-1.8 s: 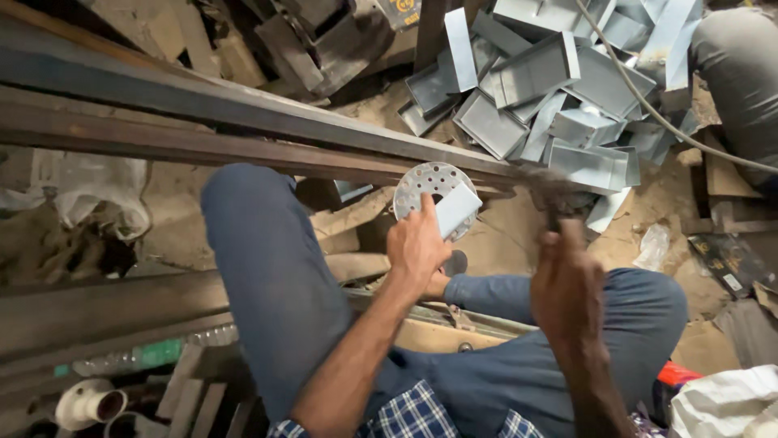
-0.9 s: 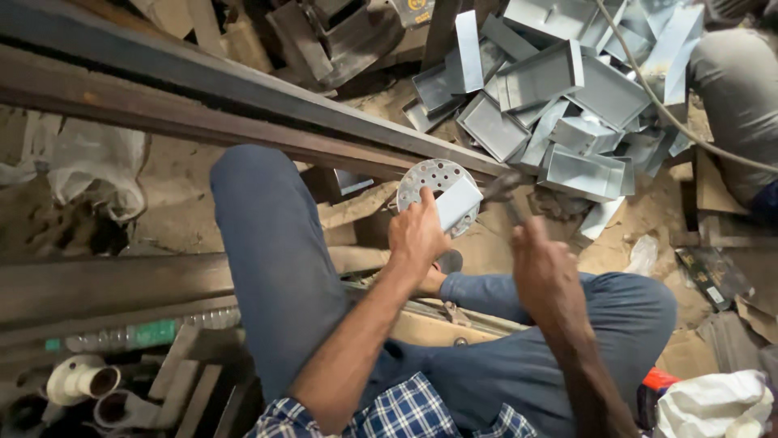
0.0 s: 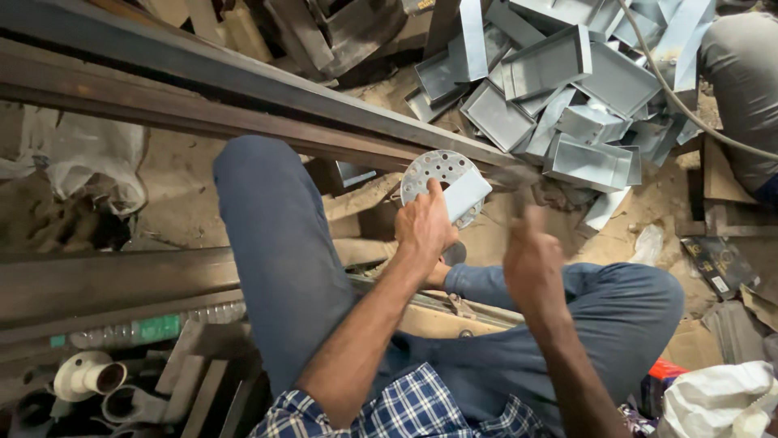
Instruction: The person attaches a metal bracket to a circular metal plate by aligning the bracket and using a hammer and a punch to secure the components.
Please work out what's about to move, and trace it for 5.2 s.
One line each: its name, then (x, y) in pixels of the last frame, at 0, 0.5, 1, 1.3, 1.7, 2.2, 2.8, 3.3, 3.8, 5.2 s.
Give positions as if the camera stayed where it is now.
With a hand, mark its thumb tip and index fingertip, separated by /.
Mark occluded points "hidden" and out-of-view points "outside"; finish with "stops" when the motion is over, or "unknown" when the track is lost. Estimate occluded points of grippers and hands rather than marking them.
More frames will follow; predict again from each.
folded sheet-metal box bracket: (458, 201) (457, 197) (457, 197) (462, 173) (458, 173) (454, 171) (457, 175) (458, 168) (457, 171) (450, 198)
ball-peen hammer: (525, 207) (509, 198) (536, 193) (539, 233) (529, 213) (513, 212) (496, 233) (527, 213) (517, 214) (498, 238)
left hand: (445, 226)/(433, 191) (444, 227)/(429, 191) (456, 222)/(428, 189) (463, 200)/(451, 182) (465, 206)/(447, 189) (472, 203)/(432, 138) (469, 204)/(430, 140) (471, 204)/(431, 142) (470, 206)/(434, 143) (446, 180)/(432, 174)
right hand: (514, 224)/(515, 225) (503, 217)/(518, 202) (528, 205)/(520, 221) (537, 243)/(523, 256) (522, 233)/(523, 235) (515, 234)/(521, 243) (492, 251)/(504, 242) (516, 233)/(526, 218) (511, 230)/(513, 233) (486, 236)/(486, 241)

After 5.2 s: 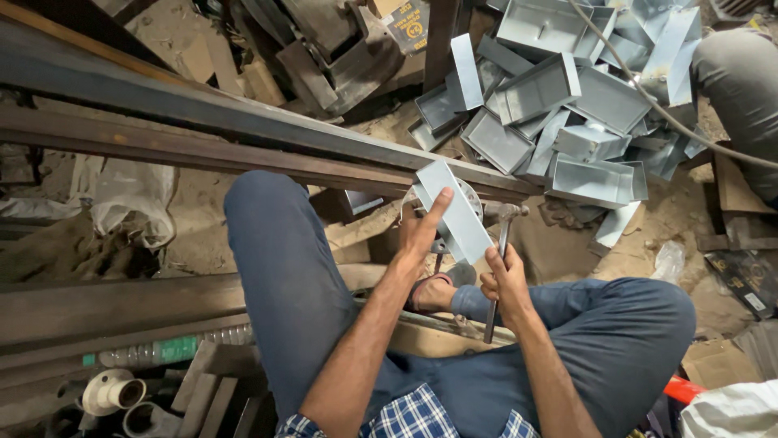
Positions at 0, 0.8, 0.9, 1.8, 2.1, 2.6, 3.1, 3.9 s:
folded sheet-metal box bracket: (452, 212) (453, 265) (443, 275) (428, 217) (429, 213) (441, 217) (419, 215) (430, 203)
ball-peen hammer: (501, 249) (507, 251) (504, 252) (520, 246) (502, 235) (519, 231) (502, 229) (509, 227)
left hand: (446, 195)/(436, 190) (462, 281)/(451, 230) (462, 290)/(446, 246) (426, 192)/(412, 170) (420, 195)/(410, 174) (458, 207)/(408, 178) (452, 226)/(428, 177) (456, 220)/(425, 183)
right hand: (489, 247)/(490, 252) (483, 260)/(496, 250) (482, 262)/(493, 252) (510, 260)/(501, 250) (496, 251)/(503, 241) (517, 237)/(503, 251) (499, 241)/(496, 246) (508, 235)/(503, 243)

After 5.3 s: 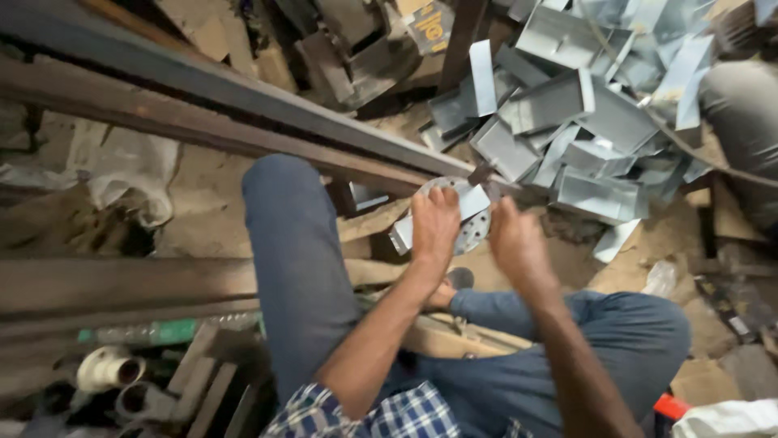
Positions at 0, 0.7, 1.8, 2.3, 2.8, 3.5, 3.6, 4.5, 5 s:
folded sheet-metal box bracket: (442, 217) (442, 214) (449, 222) (453, 223) (456, 220) (463, 227) (460, 223) (417, 263) (421, 231)
ball-peen hammer: (496, 198) (528, 215) (495, 240) (509, 245) (498, 247) (515, 260) (515, 264) (486, 284) (481, 260)
left hand: (443, 203)/(442, 195) (446, 207)/(438, 190) (452, 203)/(428, 185) (453, 204)/(429, 195) (456, 202)/(431, 194) (406, 181)/(437, 195) (402, 179)/(440, 191) (428, 263)/(428, 257) (411, 210)/(410, 200)
right hand: (489, 206)/(497, 211) (521, 233)/(525, 234) (497, 246)/(487, 256) (479, 255)/(492, 248) (474, 259)/(484, 251) (483, 279)/(502, 272) (485, 279)/(500, 272) (496, 285)/(494, 275) (477, 274)/(484, 268)

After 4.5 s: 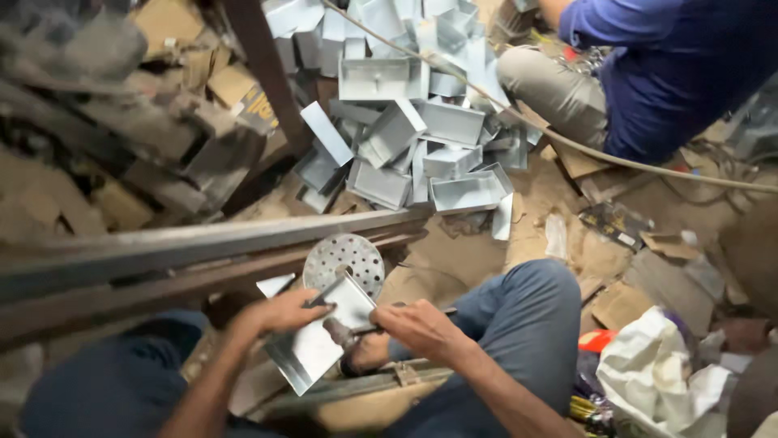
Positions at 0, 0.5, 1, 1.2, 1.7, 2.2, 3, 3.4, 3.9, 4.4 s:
folded sheet-metal box bracket: (321, 332) (317, 298) (325, 296) (317, 298) (327, 289) (322, 283) (328, 288) (324, 279) stops
ball-peen hammer: (379, 327) (369, 306) (382, 289) (380, 291) (410, 266) (364, 287) (373, 310) (359, 302) (357, 294) (351, 295)
left hand: (329, 328)/(332, 319) (298, 283)/(295, 274) (309, 287)/(303, 274) (294, 281)/(292, 279) (300, 273)/(300, 275) (303, 270)/(302, 269) (349, 298)/(305, 257) (345, 275)/(300, 240) (339, 267)/(299, 231) (337, 271)/(311, 241)
right hand: (389, 323)/(382, 316) (369, 321)/(375, 311) (383, 300)/(395, 298) (384, 301)/(391, 297) (411, 284)/(411, 272) (371, 300)/(376, 292) (376, 318)/(372, 296) (370, 312)/(355, 292) (371, 308)/(349, 283) (372, 315)/(345, 288)

